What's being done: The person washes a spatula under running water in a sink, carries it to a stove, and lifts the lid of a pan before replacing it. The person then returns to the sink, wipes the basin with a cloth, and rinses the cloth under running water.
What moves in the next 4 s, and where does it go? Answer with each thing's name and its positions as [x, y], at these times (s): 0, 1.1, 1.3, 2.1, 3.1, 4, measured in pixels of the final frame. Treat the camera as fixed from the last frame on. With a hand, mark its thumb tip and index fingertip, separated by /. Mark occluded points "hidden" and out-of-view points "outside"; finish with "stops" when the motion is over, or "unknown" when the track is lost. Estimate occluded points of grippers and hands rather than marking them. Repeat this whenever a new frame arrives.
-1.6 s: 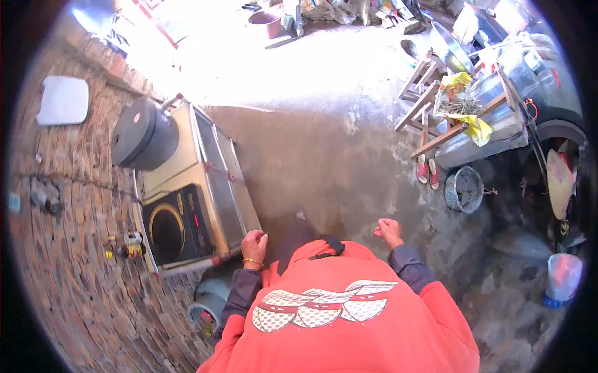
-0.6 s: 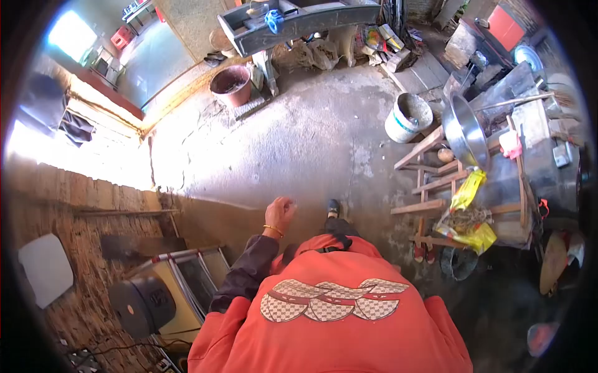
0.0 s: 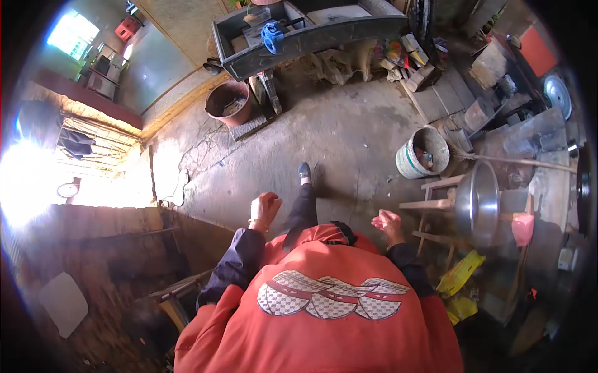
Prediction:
blue cloth: [272, 36] [272, 36] [272, 36] [270, 31] [258, 33] [260, 32]
left hand: [280, 201]/[277, 199] [270, 42]/[269, 45] [271, 36]/[270, 39] [273, 24]/[265, 22] [268, 28]/[267, 27] [277, 24]/[270, 25]
right hand: [381, 210]/[378, 211] [383, 68]/[381, 72] [374, 32]/[373, 38] [325, 10]/[325, 14] [328, 2]/[328, 6] [325, 4]/[323, 7]

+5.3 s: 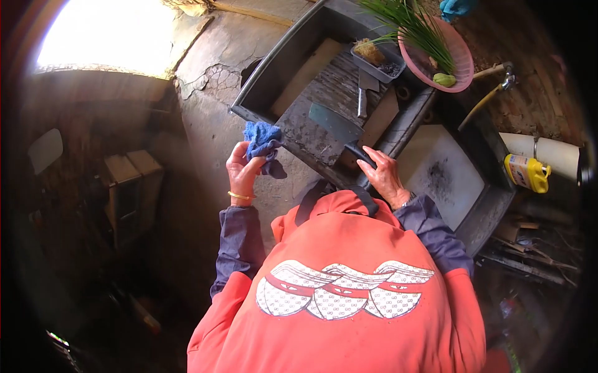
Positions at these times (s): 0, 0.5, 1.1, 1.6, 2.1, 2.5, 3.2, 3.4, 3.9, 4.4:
blue cloth: [263, 144] [387, 128] [309, 141] [316, 157] [282, 160] [283, 145] [368, 162] [331, 149] [338, 125] [367, 171]
black-handled cleaver: [339, 127] [349, 122] [445, 177] [430, 167] [400, 149] [364, 124] [420, 153] [420, 151] [418, 165] [418, 163]
left hand: [263, 156]/[259, 147] [379, 164]/[386, 154] [292, 143]/[287, 132] [301, 160]/[296, 151] [261, 163]/[255, 159] [273, 148]/[268, 140] [367, 169]/[371, 159] [320, 147]/[318, 137] [351, 145]/[353, 137] [360, 177]/[364, 169]
right hand: [361, 162]/[366, 147] [396, 194]/[402, 178] [467, 222]/[453, 227] [458, 214]/[444, 220] [434, 193]/[422, 197] [390, 152]/[384, 148] [438, 191]/[429, 190] [439, 189]/[429, 189] [435, 199]/[425, 202] [435, 198]/[426, 199]

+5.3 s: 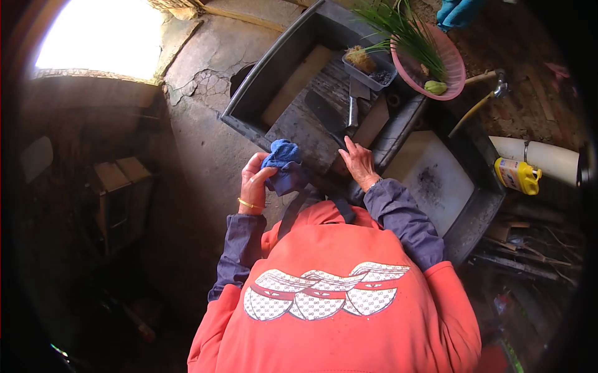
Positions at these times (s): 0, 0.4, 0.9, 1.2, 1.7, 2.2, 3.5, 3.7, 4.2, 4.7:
blue cloth: [284, 165] [287, 160] [287, 167] [359, 169] [424, 207] [400, 182] [418, 229] stops
black-handled cleaver: [329, 117] [329, 114] [334, 111] [339, 111] stops
left hand: [274, 168]/[274, 159] [277, 164]/[278, 156] [269, 171]/[271, 159] [353, 180]/[355, 161] [417, 185]/[418, 174] [336, 182]/[337, 181] unknown
right hand: [341, 151]/[347, 137] [342, 141]/[349, 133] [356, 152]/[361, 141] [383, 154]/[361, 151] [439, 201]/[432, 198] [404, 179]/[406, 179] [420, 229]/[420, 233] stops

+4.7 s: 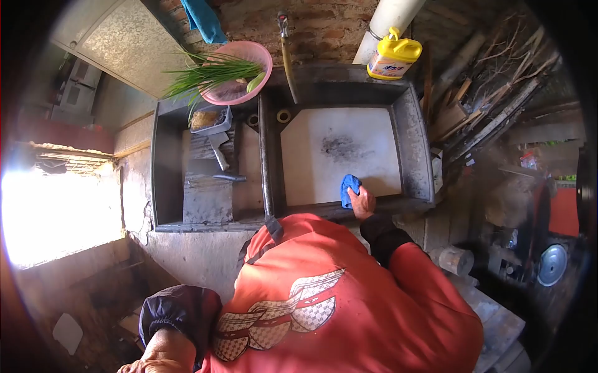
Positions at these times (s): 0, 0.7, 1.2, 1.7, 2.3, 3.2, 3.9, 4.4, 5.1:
blue cloth: [349, 190] [349, 190] [349, 190] [350, 190] [349, 190] [351, 190] [349, 190] [364, 183] [352, 172]
right hand: [349, 189]/[357, 191] [348, 189]/[357, 191] [348, 190]/[357, 192] [348, 189]/[357, 191] [348, 188]/[357, 190] [349, 187]/[359, 190] [348, 190]/[356, 192] [364, 178]/[368, 186] [353, 169]/[362, 178]

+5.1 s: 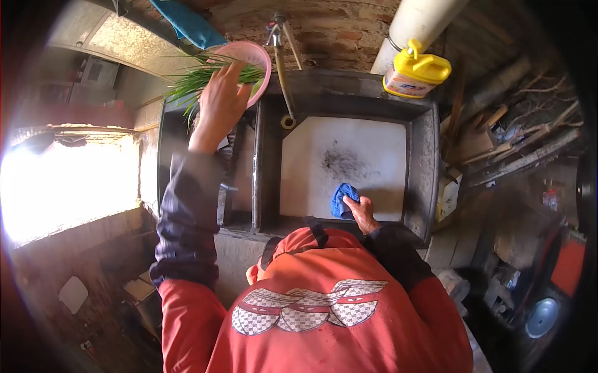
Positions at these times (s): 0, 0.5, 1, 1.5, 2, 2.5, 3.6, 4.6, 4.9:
blue cloth: [344, 200] [335, 185] [318, 167] [292, 134] [305, 139] [294, 139] [289, 140] [298, 150] [282, 147]
left hand: [244, 86]/[244, 62] [270, 30]/[273, 25] [289, 44]/[280, 39] [280, 129]/[298, 135] [293, 141]/[294, 136] [286, 144]/[287, 141] [281, 140]/[297, 140] [276, 147]/[281, 146] [279, 145]/[280, 144]
right hand: [345, 197]/[354, 207] [337, 181]/[342, 192] [320, 161]/[320, 169] [291, 126]/[297, 139] [311, 124]/[320, 132] [294, 124]/[295, 129] [287, 132]/[293, 132] [331, 130]/[331, 136] [326, 147]/[326, 154]

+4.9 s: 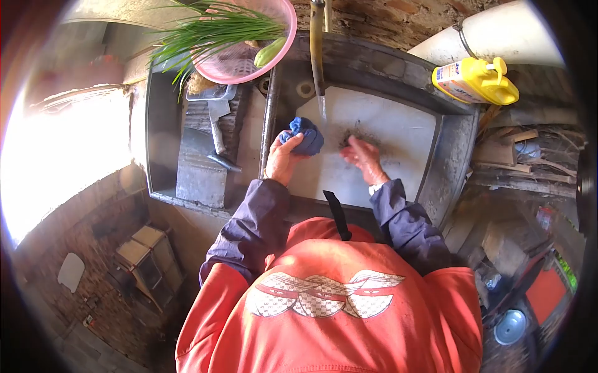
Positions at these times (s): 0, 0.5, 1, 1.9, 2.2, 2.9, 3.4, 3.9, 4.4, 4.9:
blue cloth: [304, 136] [318, 144] [329, 142] [319, 137] [320, 137] [320, 120] [319, 120] [319, 136] [313, 177] [321, 200]
left hand: [301, 134]/[300, 130] [298, 145]/[296, 145] [293, 136]/[290, 138] [333, 115]/[323, 109] [303, 107]/[297, 107] [304, 163]/[306, 164] [307, 165]/[310, 168] [300, 139]/[338, 153] [310, 140]/[330, 146] [316, 154]/[321, 158]
right hand: [354, 137]/[350, 142] [347, 137]/[340, 141] [381, 140]/[381, 148] [308, 156]/[304, 150] [343, 152]/[340, 163] [315, 114]/[315, 113] [318, 108]/[315, 106] [324, 138]/[318, 135] [313, 213]/[312, 201] [324, 237]/[319, 224]

